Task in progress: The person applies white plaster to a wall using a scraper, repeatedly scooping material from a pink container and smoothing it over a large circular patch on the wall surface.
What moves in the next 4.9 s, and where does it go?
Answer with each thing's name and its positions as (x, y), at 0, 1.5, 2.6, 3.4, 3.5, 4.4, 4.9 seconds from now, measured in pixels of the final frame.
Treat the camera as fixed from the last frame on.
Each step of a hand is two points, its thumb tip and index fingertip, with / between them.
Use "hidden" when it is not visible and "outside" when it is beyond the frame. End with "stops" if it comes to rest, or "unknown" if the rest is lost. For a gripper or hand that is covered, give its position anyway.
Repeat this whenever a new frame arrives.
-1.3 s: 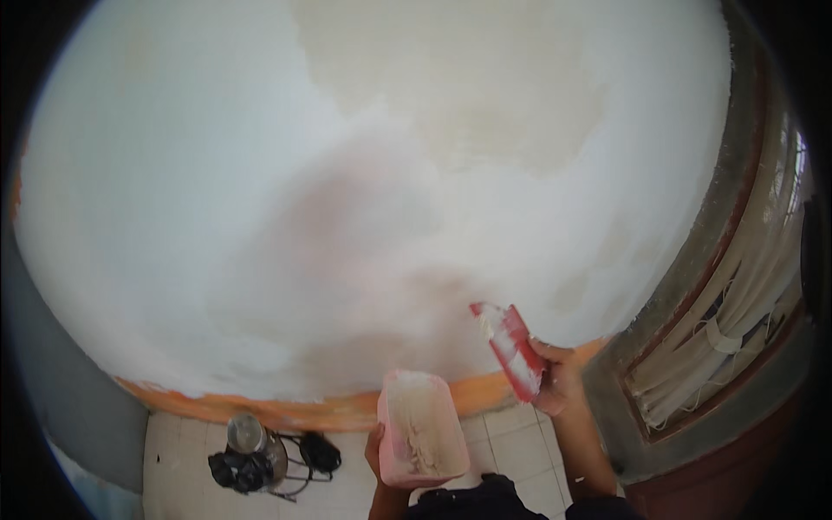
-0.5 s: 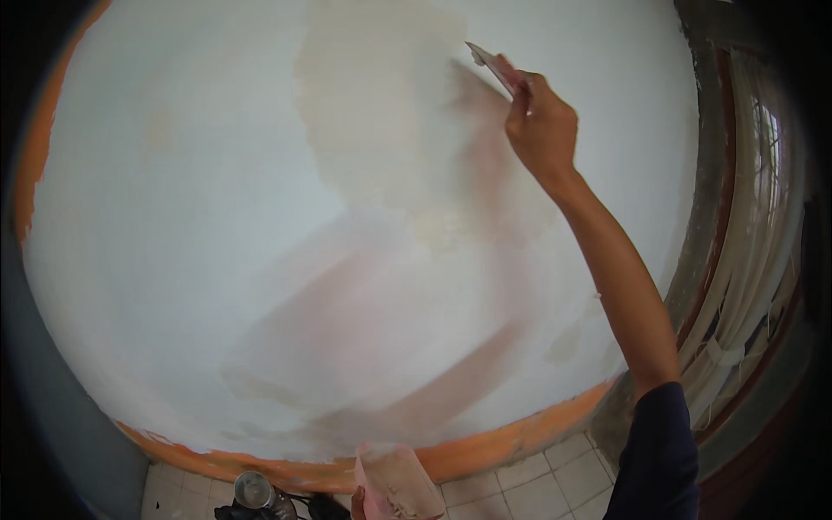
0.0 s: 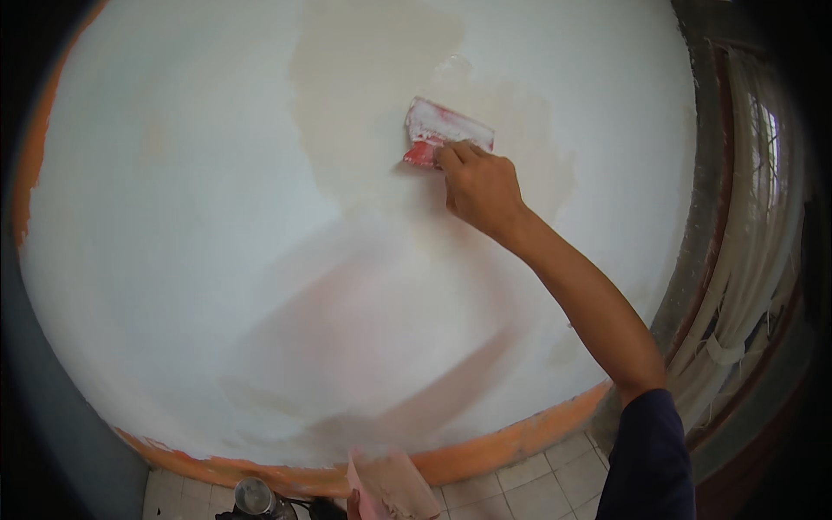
red plastic scraper: (445, 134) (459, 98) (479, 41) (508, 16) (496, 27) (428, 106) (481, 31)
right hand: (460, 176)/(447, 157) (464, 145)/(456, 129) (507, 52)/(500, 41) (534, 25)/(527, 19) (518, 32)/(513, 26) (435, 143)/(424, 128) (491, 36)/(491, 27)

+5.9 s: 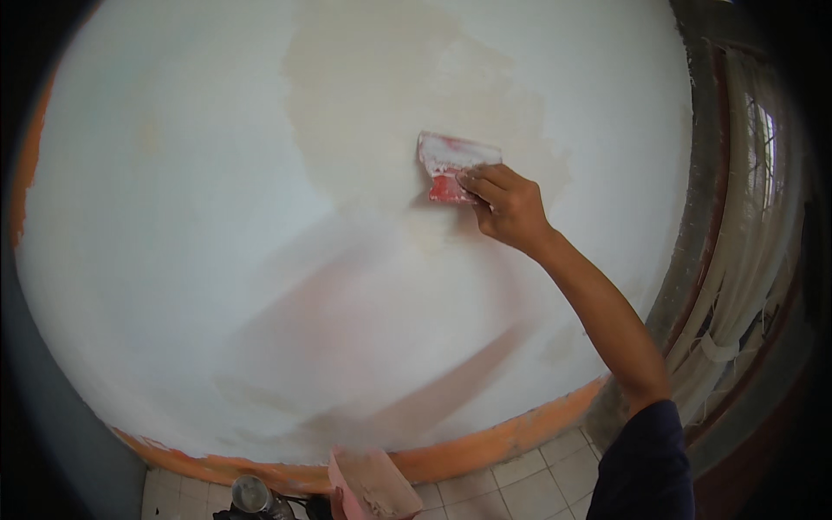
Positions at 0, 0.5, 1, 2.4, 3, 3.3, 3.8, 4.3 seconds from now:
red plastic scraper: (454, 166) (466, 79) (491, 58) (391, 237) (431, 165) (491, 84) (430, 260) (430, 99)
right hand: (480, 194)/(466, 181) (490, 95)/(482, 83) (506, 74)/(506, 64) (414, 259)/(402, 252) (458, 193)/(449, 184) (516, 104)/(510, 95) (462, 259)/(449, 250) (452, 127)/(447, 118)

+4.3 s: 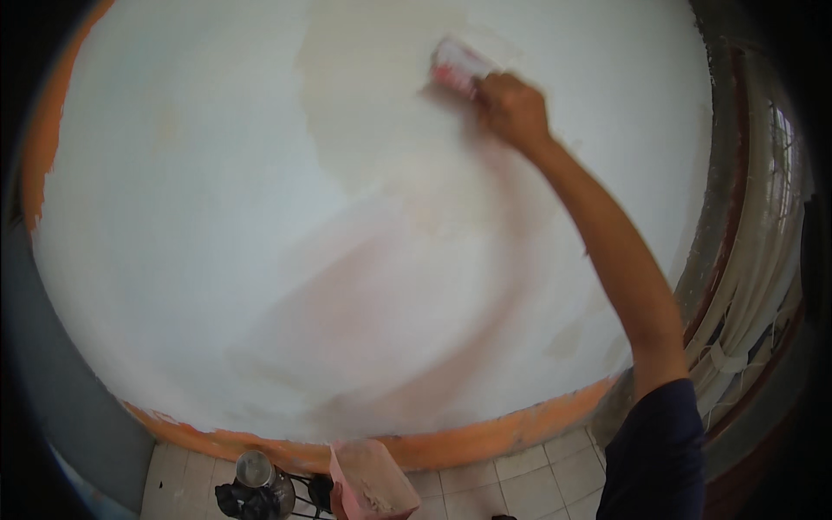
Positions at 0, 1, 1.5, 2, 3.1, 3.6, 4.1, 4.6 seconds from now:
red plastic scraper: (460, 69) (389, 328) (425, 393) (413, 437) (443, 469) (438, 479) (437, 481) (458, 459)
pink plastic plaster container: hidden (361, 475) (375, 461) (401, 475) (415, 475) (413, 477) (416, 477) (422, 480)
right hand: (481, 98)/(477, 89) (408, 342)/(410, 333) (435, 372)/(437, 372) (434, 432)/(437, 421) (456, 477)/(468, 460) (446, 491)/(460, 478) (445, 486)/(458, 474) (476, 452)/(477, 448)

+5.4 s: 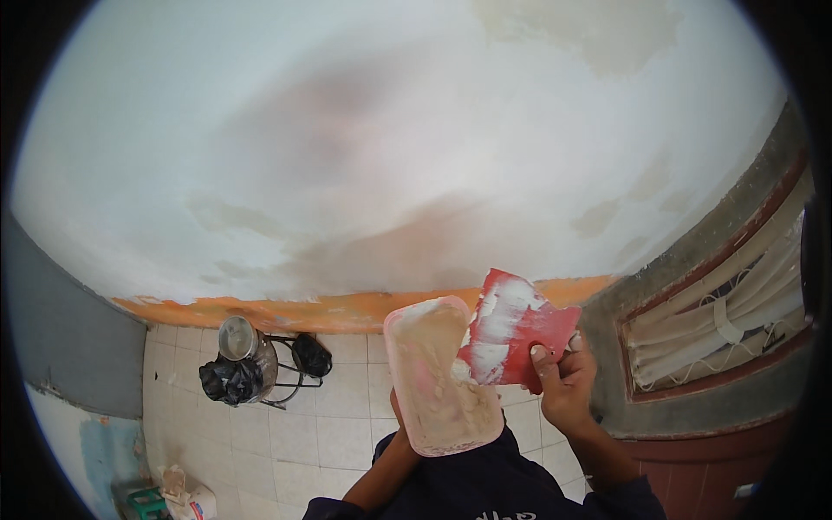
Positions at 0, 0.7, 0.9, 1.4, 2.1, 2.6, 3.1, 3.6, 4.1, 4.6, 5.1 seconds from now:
red plastic scraper: (515, 333) (499, 341) (494, 336) (486, 330) (583, 260) hidden hidden hidden hidden hidden hidden
pink plastic plaster container: (441, 377) (447, 392) (444, 382) (432, 379) (435, 372) (432, 346) (403, 328) (387, 339) (405, 335) (398, 330) (394, 325)
left hand: (422, 365)/(460, 356) (404, 364)/(438, 342) (406, 358)/(428, 329) (409, 363)/(421, 307) (370, 360)/(423, 331) (375, 342)/(430, 314) (355, 326)/(396, 303) (334, 337)/(368, 308) (351, 336)/(373, 300) (343, 323)/(372, 288) (339, 329)/(364, 295)
right hand: (536, 345)/(543, 326) (517, 353)/(522, 337) (519, 345)/(516, 324) (507, 342)/(509, 318) (612, 286)/(591, 259) unknown

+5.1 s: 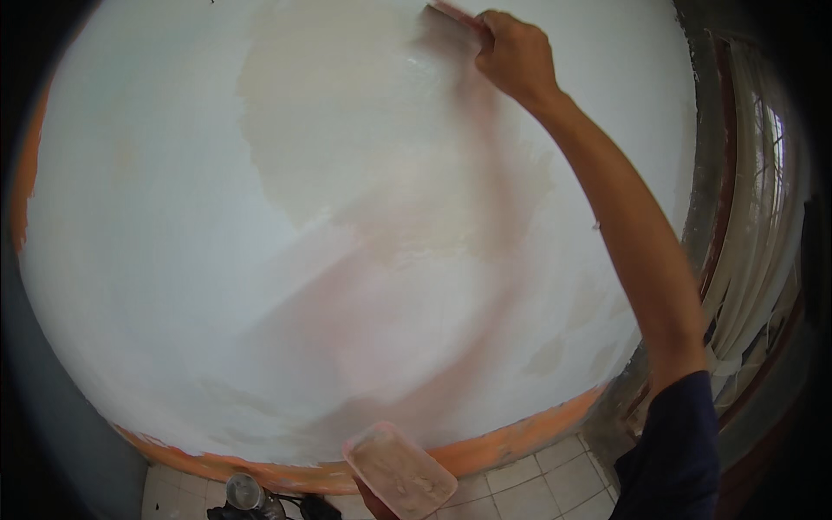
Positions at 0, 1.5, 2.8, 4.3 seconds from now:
red plastic scraper: (458, 17) (524, 61) (551, 85) (573, 77)
pink plastic plaster container: (399, 471) (391, 481) (385, 486) hidden
left hand: (357, 476)/(374, 452) (345, 489)/(369, 464) (339, 494)/(356, 471) unknown
right hand: (482, 29)/(479, 23) (554, 78)/(545, 67) (576, 102)/(574, 91) (594, 93)/(592, 83)

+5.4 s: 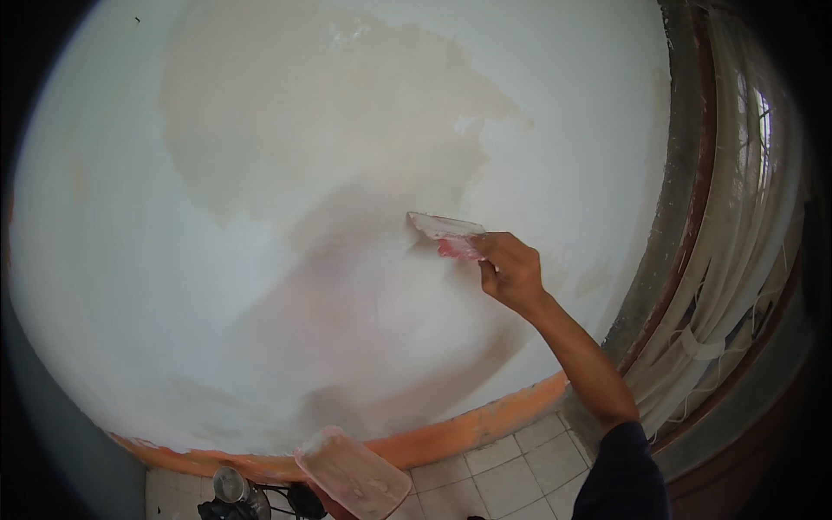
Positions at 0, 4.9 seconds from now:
red plastic scraper: (449, 235) (494, 82)
right hand: (490, 247)/(481, 235) (517, 121)/(515, 101)

